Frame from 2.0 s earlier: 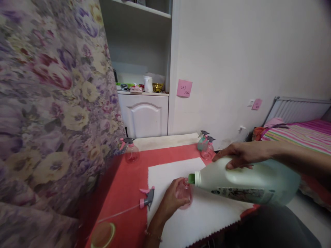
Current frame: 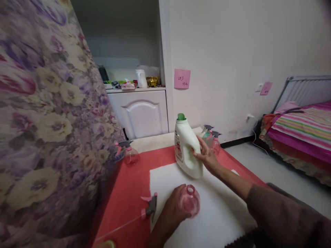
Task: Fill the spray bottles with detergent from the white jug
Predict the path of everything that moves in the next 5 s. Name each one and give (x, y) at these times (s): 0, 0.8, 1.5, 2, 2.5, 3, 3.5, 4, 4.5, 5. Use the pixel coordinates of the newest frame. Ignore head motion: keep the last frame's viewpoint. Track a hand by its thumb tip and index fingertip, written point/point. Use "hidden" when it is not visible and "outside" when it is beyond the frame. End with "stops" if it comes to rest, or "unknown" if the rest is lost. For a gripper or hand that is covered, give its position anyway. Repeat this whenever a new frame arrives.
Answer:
round pink spray bottle body: (189, 202) (189, 199) (196, 203) (196, 203) (196, 203) (209, 195) (214, 203) (211, 202) stops
grey and pink trigger head with tube: (151, 205) (151, 205) (152, 205) (152, 205) (154, 198) (160, 181) (173, 181) (198, 165) (199, 178) (204, 179)
left hand: (187, 216)/(187, 186) (188, 212)/(187, 185) (163, 198)/(165, 195) (145, 211)/(151, 210) (148, 208)/(151, 204) (167, 192)/(162, 186) (197, 192)/(185, 183) (224, 176)/(211, 167) (213, 187)/(203, 177) (218, 187)/(209, 177)
right hand: (193, 153)/(196, 135) (201, 184)/(197, 174) (200, 224)/(197, 186) (199, 219)/(195, 189) (199, 220)/(193, 189) (211, 208)/(206, 181) (216, 218)/(209, 189) (214, 219)/(208, 188) stops

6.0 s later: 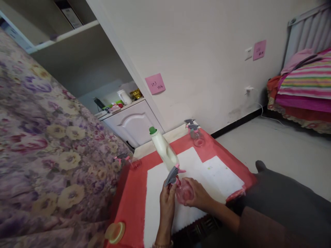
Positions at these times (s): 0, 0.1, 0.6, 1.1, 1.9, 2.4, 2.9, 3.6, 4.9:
round pink spray bottle body: (185, 192) (185, 192) (185, 192) (190, 194) (187, 199) (186, 199) (187, 199) (187, 199) (186, 197)
grey and pink trigger head with tube: (172, 176) (173, 176) (174, 177) (178, 180) (178, 180) stops
left hand: (175, 183)/(175, 176) (177, 184)/(176, 177) (180, 183)/(176, 180) (185, 185)/(179, 184) (183, 190)/(180, 185) (175, 181)/(177, 182) (178, 180)/(179, 183) stops
right hand: (186, 205)/(183, 180) (186, 205)/(183, 180) (186, 205)/(182, 180) (194, 206)/(182, 183) (181, 190)/(179, 186) (181, 189)/(180, 186) (183, 189)/(178, 187) (179, 188)/(180, 183) (179, 188)/(176, 184)

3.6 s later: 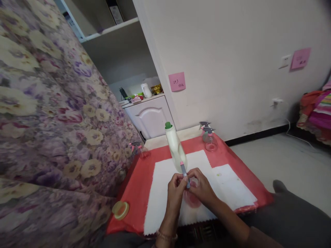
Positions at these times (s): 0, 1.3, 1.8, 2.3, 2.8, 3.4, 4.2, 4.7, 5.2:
round pink spray bottle body: (193, 196) (193, 194) (193, 194) (193, 194) (193, 194) (193, 194) (193, 190) (196, 185) (195, 184)
grey and pink trigger head with tube: (185, 176) (185, 174) (185, 175) (185, 175) (185, 175) (185, 174) (184, 172) (186, 169) (187, 169)
left hand: (188, 177)/(187, 180) (188, 176)/(188, 178) (189, 175)/(188, 178) (188, 176)/(187, 178) (188, 176)/(187, 178) (188, 177)/(187, 178) (184, 187)/(188, 188) (190, 193)/(190, 193) (168, 193)/(167, 190)
right hand: (186, 183)/(189, 179) (187, 184)/(185, 179) (187, 183)/(188, 178) (186, 185)/(184, 179) (188, 183)/(186, 178) (187, 186)/(185, 177) (204, 188)/(194, 177) (205, 178)/(198, 174) (193, 194)/(192, 172)

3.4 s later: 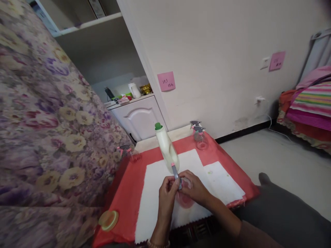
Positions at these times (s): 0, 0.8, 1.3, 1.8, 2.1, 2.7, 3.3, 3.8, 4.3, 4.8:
round pink spray bottle body: (185, 196) (185, 192) (188, 186) (186, 185) (187, 184) (205, 149) (206, 150) stops
grey and pink trigger head with tube: (176, 176) (175, 174) (178, 171) (179, 170) (180, 168) (201, 138) stops
left hand: (179, 179)/(178, 180) (176, 190)/(180, 190) (182, 195)/(182, 195) (160, 197)/(159, 195) (158, 199)/(158, 196) stops
right hand: (179, 189)/(177, 179) (196, 188)/(186, 178) (196, 178)/(189, 175) (185, 195)/(184, 173) (187, 184)/(184, 173) (204, 153)/(203, 142) (205, 156)/(205, 143) (206, 156)/(206, 143) (206, 156)/(206, 143) (208, 157)/(208, 144)

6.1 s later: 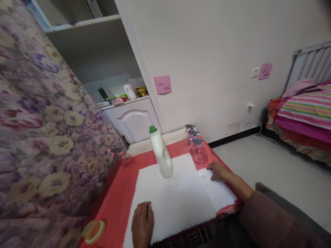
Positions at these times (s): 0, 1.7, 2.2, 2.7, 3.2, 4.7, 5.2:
pink spray bottle with grey trigger: (127, 159) hidden (127, 165) (134, 171) (178, 203) stops

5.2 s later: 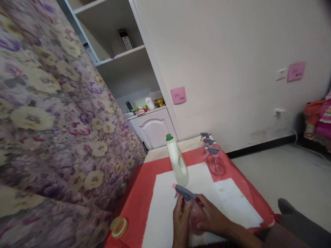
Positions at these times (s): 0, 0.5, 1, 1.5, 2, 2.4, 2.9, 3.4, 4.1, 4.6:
pink spray bottle with grey trigger: (197, 214) (197, 213) (197, 213) (197, 214) (197, 219) (195, 223) (179, 223) (168, 210) (163, 215) (162, 215)
left hand: (192, 200)/(191, 195) (193, 201)/(192, 195) (192, 200)/(193, 194) (192, 198)/(192, 192) (190, 198)/(191, 193) (189, 202)/(188, 197) (173, 206)/(174, 202) (163, 198)/(164, 192) (161, 206)/(161, 201) (161, 209)/(161, 203)

